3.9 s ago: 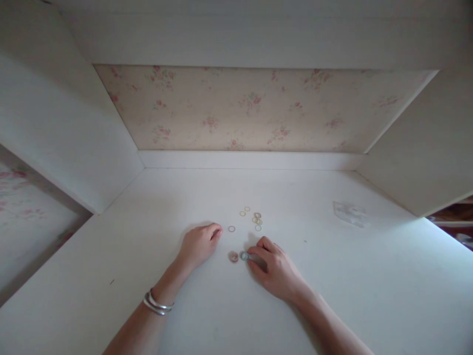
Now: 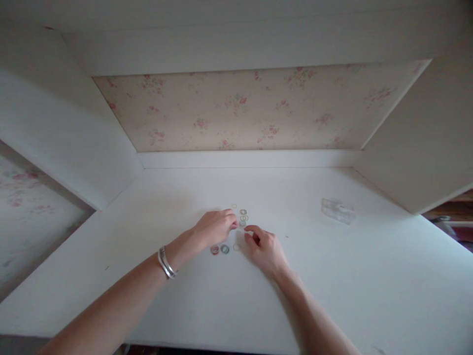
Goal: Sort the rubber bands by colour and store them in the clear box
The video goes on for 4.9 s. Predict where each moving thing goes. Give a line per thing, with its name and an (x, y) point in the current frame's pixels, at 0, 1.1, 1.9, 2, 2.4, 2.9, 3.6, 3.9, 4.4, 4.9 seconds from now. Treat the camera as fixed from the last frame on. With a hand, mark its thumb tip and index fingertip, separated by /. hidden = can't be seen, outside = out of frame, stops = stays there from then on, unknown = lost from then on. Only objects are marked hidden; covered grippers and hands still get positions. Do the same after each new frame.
yellow rubber band: (236, 225) (237, 245) (236, 251) (237, 252) (236, 251) (236, 251) (236, 251) (236, 251) hidden hidden
yellow rubber band: (242, 218) (242, 218) (242, 218) (242, 218) (242, 218) (242, 218) (243, 217) (242, 222) (232, 251) (233, 252)
left hand: (235, 224)/(235, 229) (204, 220)/(205, 222) (208, 225)/(210, 227) stops
right hand: (248, 235)/(243, 232) (240, 246)/(238, 251) (239, 256)/(235, 249) (239, 256)/(236, 250) (238, 253)/(236, 247) (244, 221)/(243, 219) (245, 218)/(244, 219) (244, 222)/(242, 227) (240, 255)/(233, 255) (238, 256)/(232, 257)

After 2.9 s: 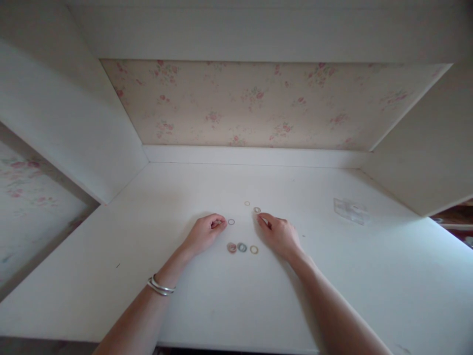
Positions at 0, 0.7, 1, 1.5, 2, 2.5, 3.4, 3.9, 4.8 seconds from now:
yellow rubber band: (257, 216) (258, 215) (260, 220) (250, 250) (251, 251) (251, 247) hidden hidden hidden
yellow rubber band: (247, 204) (247, 204) (247, 204) (247, 204) (247, 204) (247, 204) (248, 205) (254, 233) (254, 234)
left hand: (227, 223)/(227, 225) (227, 223)/(227, 226) (226, 222)/(226, 225) (226, 224)/(227, 226) (226, 223)/(227, 225) (227, 223)/(228, 226) (249, 205)/(248, 208) (254, 232)/(253, 236) (254, 234)/(252, 240)
right hand: (261, 219)/(258, 218) (261, 216)/(259, 218) (263, 221)/(259, 225) (259, 254)/(251, 254) (258, 255)/(251, 256) (259, 250)/(254, 258) (263, 238)/(260, 239) (265, 233)/(261, 237) (265, 232)/(261, 236)

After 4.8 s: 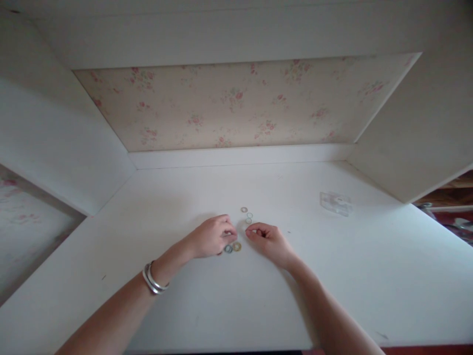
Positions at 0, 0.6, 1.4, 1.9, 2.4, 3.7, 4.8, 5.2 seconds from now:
yellow rubber band: (237, 235) (236, 245) (238, 246) (236, 244) (236, 243) (236, 245) hidden hidden
left hand: (236, 235)/(235, 241) (208, 225)/(210, 228) stops
right hand: (248, 232)/(246, 236) (238, 247)/(236, 242) (242, 240)/(241, 247) (239, 244)/(239, 249) (241, 241)/(239, 246) (239, 251)/(237, 243) (239, 252)/(235, 243) (228, 235)/(227, 233)

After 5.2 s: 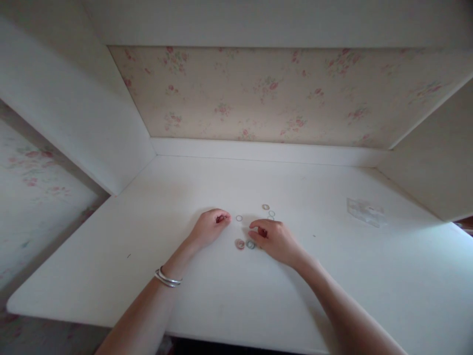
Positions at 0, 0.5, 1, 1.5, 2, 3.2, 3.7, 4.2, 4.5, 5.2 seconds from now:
pink rubber band: (239, 218) (239, 220) (239, 244) (237, 244) hidden hidden hidden hidden hidden hidden
pink rubber band: (266, 207) (266, 207) (266, 207) (266, 207) (265, 205) (258, 214) stops
right hand: (252, 230)/(249, 228) (243, 219)/(243, 224) (246, 243)/(238, 249) (252, 233)/(249, 238) (267, 208)/(265, 211) (267, 208)/(266, 212) (276, 207)/(273, 211) (269, 206)/(267, 206) (270, 204)/(269, 208) (270, 199)/(267, 200)

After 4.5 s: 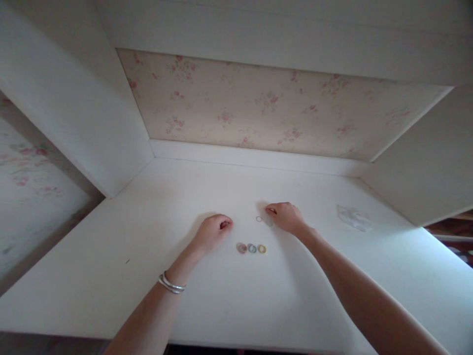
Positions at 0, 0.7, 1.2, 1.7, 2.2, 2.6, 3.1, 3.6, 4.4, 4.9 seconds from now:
yellow rubber band: (267, 209) (268, 204) (265, 246) (264, 249) (263, 248) (262, 249) hidden hidden hidden hidden
green rubber band: (270, 225) (270, 225) (270, 225) (270, 225) (270, 225) (270, 225) (271, 228) (270, 239) (276, 252) (276, 252)
left hand: (231, 224)/(233, 227) (230, 225)/(233, 227) (231, 226)/(234, 227) (232, 225)/(233, 227) (233, 225)/(234, 227) (233, 226)/(234, 227) (233, 225)/(234, 227) (233, 225)/(233, 226) (256, 224)/(255, 225) (276, 222)/(273, 222)
right hand: (270, 209)/(268, 214) (270, 204)/(267, 206) (269, 243)/(266, 250) (268, 248)/(263, 251) (270, 246)/(264, 251) (274, 233)/(269, 229) (275, 233)/(270, 234) (277, 241)/(272, 243) (291, 226)/(285, 229) (293, 223)/(286, 224)

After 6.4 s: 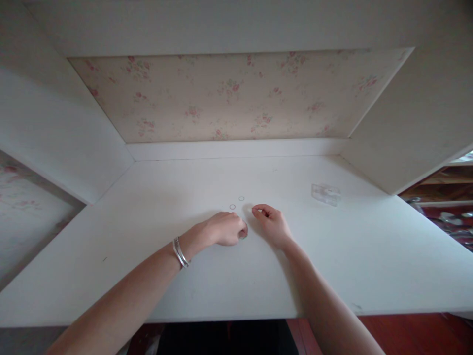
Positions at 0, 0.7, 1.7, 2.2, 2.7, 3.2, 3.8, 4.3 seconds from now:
pink rubber band: (232, 207) (232, 207) (232, 207) (232, 207) (233, 207) (216, 207) (220, 225) (224, 233)
green rubber band: (242, 198) (241, 198) (242, 234) (243, 235) hidden hidden hidden hidden
left hand: (238, 234)/(242, 241) (196, 218)/(198, 220) (197, 218)/(200, 220) (203, 216)/(205, 217) (232, 210)/(234, 209) (217, 211)/(217, 213) (220, 227)/(220, 231) (222, 233)/(225, 238)
right hand: (255, 210)/(252, 211) (245, 203)/(243, 199) (247, 233)/(243, 239) (256, 220)/(254, 222) (257, 215)/(255, 218) stops

